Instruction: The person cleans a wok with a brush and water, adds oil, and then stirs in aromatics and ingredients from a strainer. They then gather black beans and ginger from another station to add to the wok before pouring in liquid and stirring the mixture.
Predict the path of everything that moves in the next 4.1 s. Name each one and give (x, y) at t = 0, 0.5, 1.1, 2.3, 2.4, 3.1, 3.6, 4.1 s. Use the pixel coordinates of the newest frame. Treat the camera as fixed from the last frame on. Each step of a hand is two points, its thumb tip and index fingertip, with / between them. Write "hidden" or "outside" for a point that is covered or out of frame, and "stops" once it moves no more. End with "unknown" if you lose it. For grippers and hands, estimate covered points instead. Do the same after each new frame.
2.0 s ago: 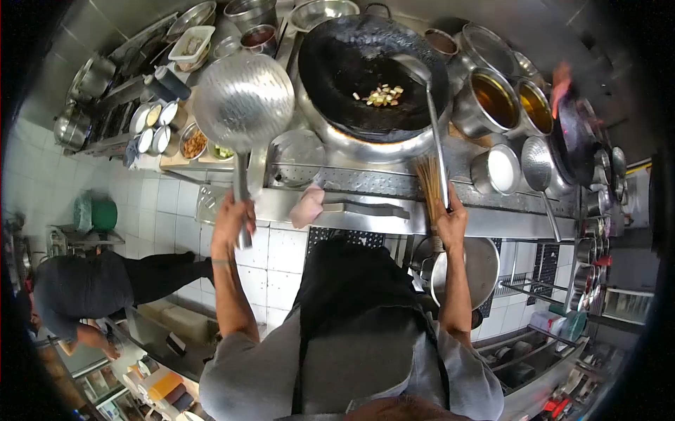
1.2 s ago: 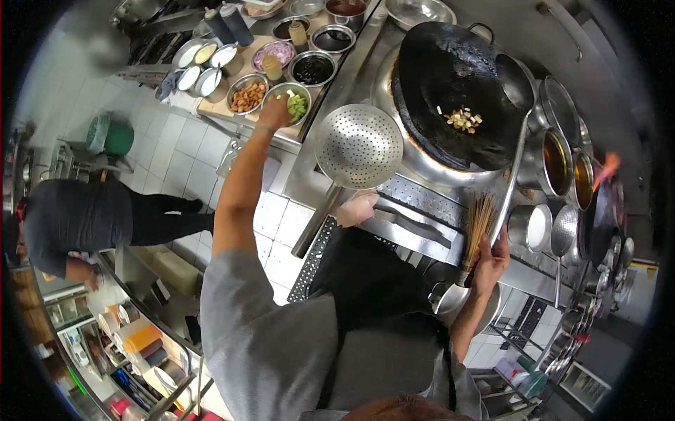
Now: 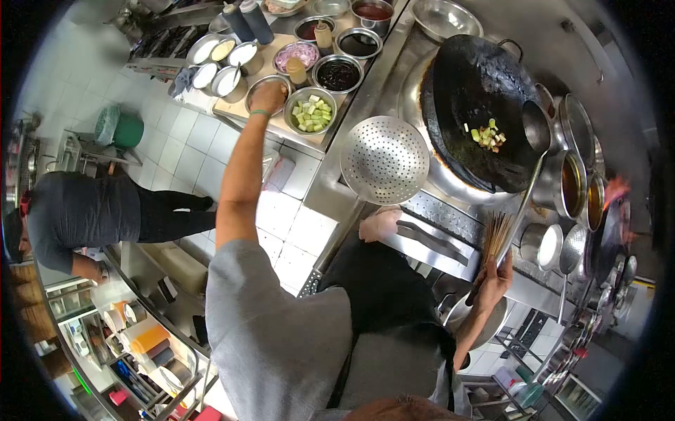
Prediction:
long steel ladle with wooden grip: (536, 174) (524, 167) (549, 179) (541, 213) (555, 219) (611, 214) (607, 173) (597, 162)
handful of fried garlic cloves: (268, 95) (264, 91) (460, 82) (501, 131) stops
left hand: (279, 93)/(282, 85) (272, 89)/(265, 85) (487, 93)/(482, 74) (496, 243)/(493, 234) (461, 274)/(460, 272) (448, 288)/(448, 287) (450, 288)/(451, 286) (437, 286)/(439, 281)
right hand: (493, 256)/(507, 245) (488, 257)/(500, 244) (495, 255)/(513, 245) (488, 269)/(502, 256) (505, 272)/(519, 257) (592, 250)/(589, 248) (600, 188)/(598, 192) (605, 166)/(604, 168)

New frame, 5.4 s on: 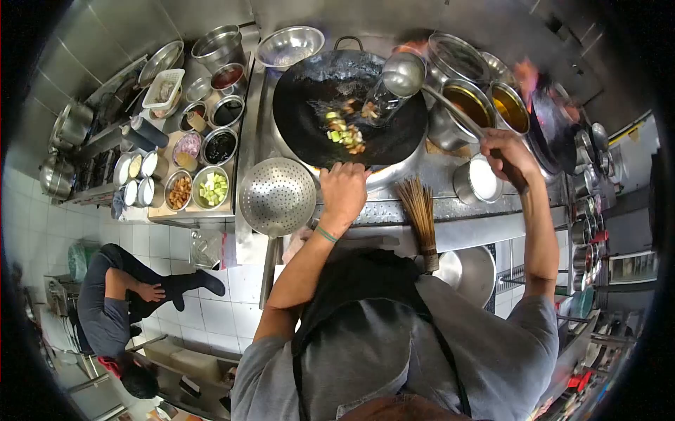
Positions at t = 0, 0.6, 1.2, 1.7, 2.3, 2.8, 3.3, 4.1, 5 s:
long steel ladle with wooden grip: (445, 103) (475, 56) (492, 59) (459, 84) (472, 58) (477, 66) (485, 57) (473, 57) (498, 58)
right hand: (484, 142)/(479, 143) (475, 72)/(480, 72) (502, 53)/(496, 54) (499, 93)/(488, 100) (481, 85)/(483, 85) (494, 60)/(492, 61) (518, 63)/(498, 65) (485, 87)/(484, 83) (516, 58)/(500, 59)

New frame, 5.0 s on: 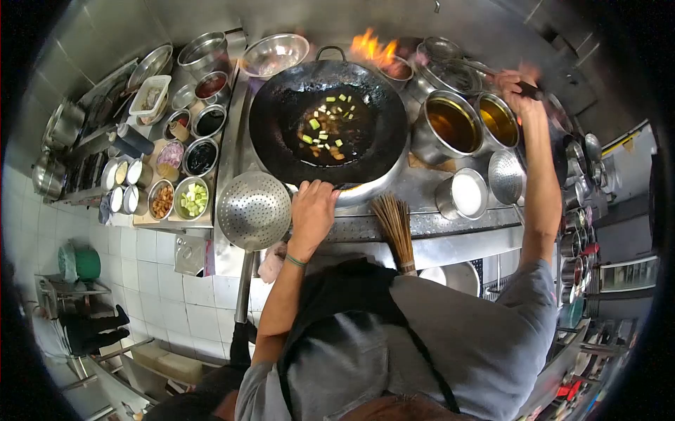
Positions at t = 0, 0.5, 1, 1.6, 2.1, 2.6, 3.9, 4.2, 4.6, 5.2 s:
long steel ladle with wooden grip: (485, 71) (421, 111) (463, 66) (471, 74) (477, 73) (426, 125) (518, 337) (520, 370) (547, 359) (592, 327)
large black wok: (328, 123) (326, 125) (333, 121) (332, 118) (321, 127) (333, 137) (438, 248) (438, 248) hidden hidden
left hand: (338, 192)/(330, 194) (337, 193)/(330, 194) (338, 193)/(331, 194) (338, 193)/(331, 193) (336, 192)/(330, 193) (339, 192)/(331, 192) (446, 301)/(448, 287) (502, 342)/(501, 333) (530, 371)/(536, 362) (584, 336)/(585, 330)
right hand: (505, 70)/(488, 71) (466, 134)/(462, 137) (469, 94)/(469, 95) (485, 69)/(485, 70) (509, 76)/(484, 80) (444, 171)/(441, 153) (459, 376)/(470, 365) (480, 393)/(485, 385) (522, 370)/(526, 364) (547, 365)/(545, 364)

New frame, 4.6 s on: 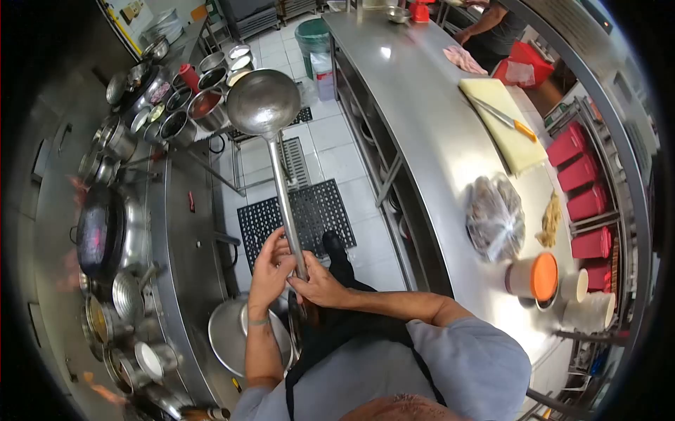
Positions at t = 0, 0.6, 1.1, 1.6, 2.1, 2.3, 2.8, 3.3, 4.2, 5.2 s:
long steel ladle with wooden grip: (281, 189) (257, 43) outside (254, 11) (259, 47) (260, 60) (250, 44) (249, 16) outside outside
crumpled clear plastic bag: hidden (306, 94) (306, 94) (306, 94) (306, 94) (305, 95) (290, 45) (317, 7) (329, 31) (329, 31)
left hand: (292, 254)/(282, 230) (264, 62)/(262, 60) (268, 0)/(268, 3) (257, 8)/(257, 11) (265, 46)/(263, 50) (267, 58)/(265, 63) (256, 43)/(253, 48) (255, 16)/(252, 19) outside outside
right hand: (288, 281)/(287, 256) (343, 108)/(342, 111) (337, 33)/(338, 33) (312, 51)/(313, 52) (303, 82)/(304, 82) (304, 92)/(305, 94) (292, 39)/(294, 38) (311, 6)/(314, 5) outside outside

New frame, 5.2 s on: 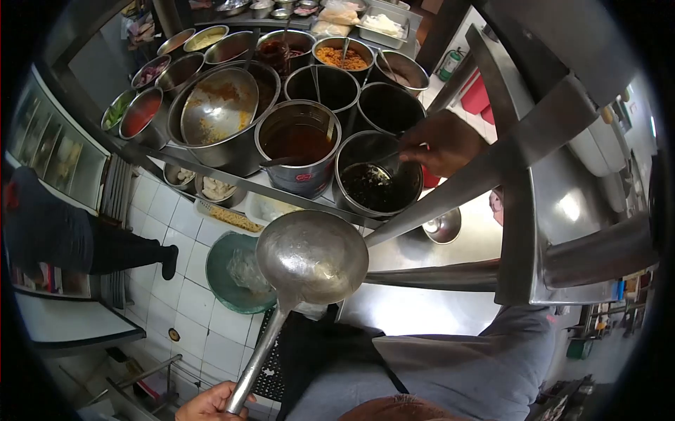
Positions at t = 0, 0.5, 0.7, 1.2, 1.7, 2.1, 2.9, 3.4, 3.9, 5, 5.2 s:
long steel ladle with wooden grip: (273, 332) (260, 319) (267, 323) (277, 316) (256, 320) (253, 314) (242, 318) (237, 307) (230, 302) (231, 105) (229, 112)
steel spoon with flat handle: (384, 166) (398, 185) (377, 181) (391, 189) (383, 179) stops
thin steel spoon: hidden hidden hidden hidden hidden (402, 109) (411, 122) (409, 123) hidden (419, 103) (414, 79)
scoop of black beans: hidden hidden hidden hidden hidden hidden hidden hidden hidden (399, 96) (393, 68)
left hand: (241, 420)/(249, 402) (222, 408)/(236, 385) (224, 412)/(238, 389) (232, 420)/(242, 396) (227, 419)/(235, 395) (224, 414)/(232, 389) (224, 409)/(225, 393) (210, 398)/(215, 383) (195, 399)/(203, 374) (140, 165)/(205, 171) (151, 147)/(223, 156)
right hand: (406, 161)/(400, 152) (414, 173)/(420, 172) (404, 166)/(408, 174) (420, 178)/(414, 171) (414, 106)/(411, 105) (423, 124)/(417, 115) (432, 103)/(427, 117) (413, 100)/(416, 108) (413, 114)/(413, 107) (447, 104)/(450, 117) (445, 85)/(445, 100)

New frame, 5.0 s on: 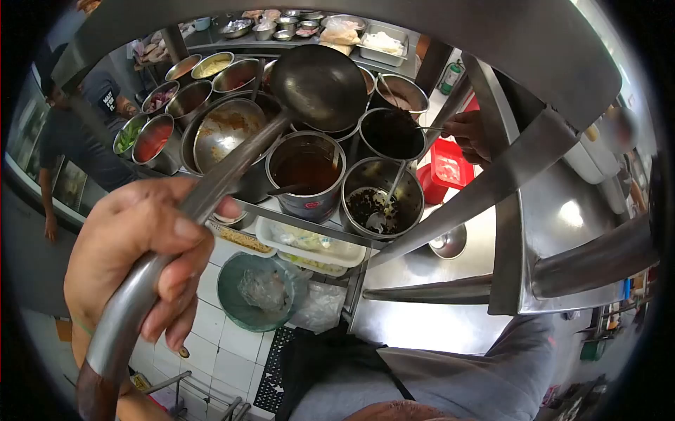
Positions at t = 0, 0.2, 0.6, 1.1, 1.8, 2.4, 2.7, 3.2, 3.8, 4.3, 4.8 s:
long steel ladle with wooden grip: (248, 153) (246, 158) (256, 152) (251, 139) (242, 144) (251, 148) (272, 158) (226, 188) (106, 340) (122, 321) (123, 319)
thin steel spoon: (418, 128) (411, 105) (385, 81) (398, 104) (414, 133) (413, 120) (380, 95) (402, 137) (402, 137) hidden hidden
scoop of black beans: (399, 122) (392, 95) (340, 102) (328, 92) (313, 95) (315, 95) (350, 99) (325, 110) (109, 256) (126, 275) (126, 283)
left hand: (174, 207)/(227, 209) (180, 189)/(242, 194) (173, 192)/(250, 193) (150, 205)/(202, 213) (160, 211)/(209, 214) (174, 210)/(227, 208) (183, 209)/(249, 205) (145, 244)/(218, 234) (113, 406)/(118, 386) (122, 365)/(129, 353) (125, 365)/(130, 353)
right hand: (444, 127)/(447, 140) (442, 109)/(442, 123) (430, 104)/(427, 98) (427, 132)/(417, 129) (435, 130)/(436, 139) (444, 119)/(441, 129) (413, 108)/(414, 98) (432, 133)/(432, 132) (491, 298)/(490, 294) (153, 188)/(145, 161) (222, 64)/(215, 62)

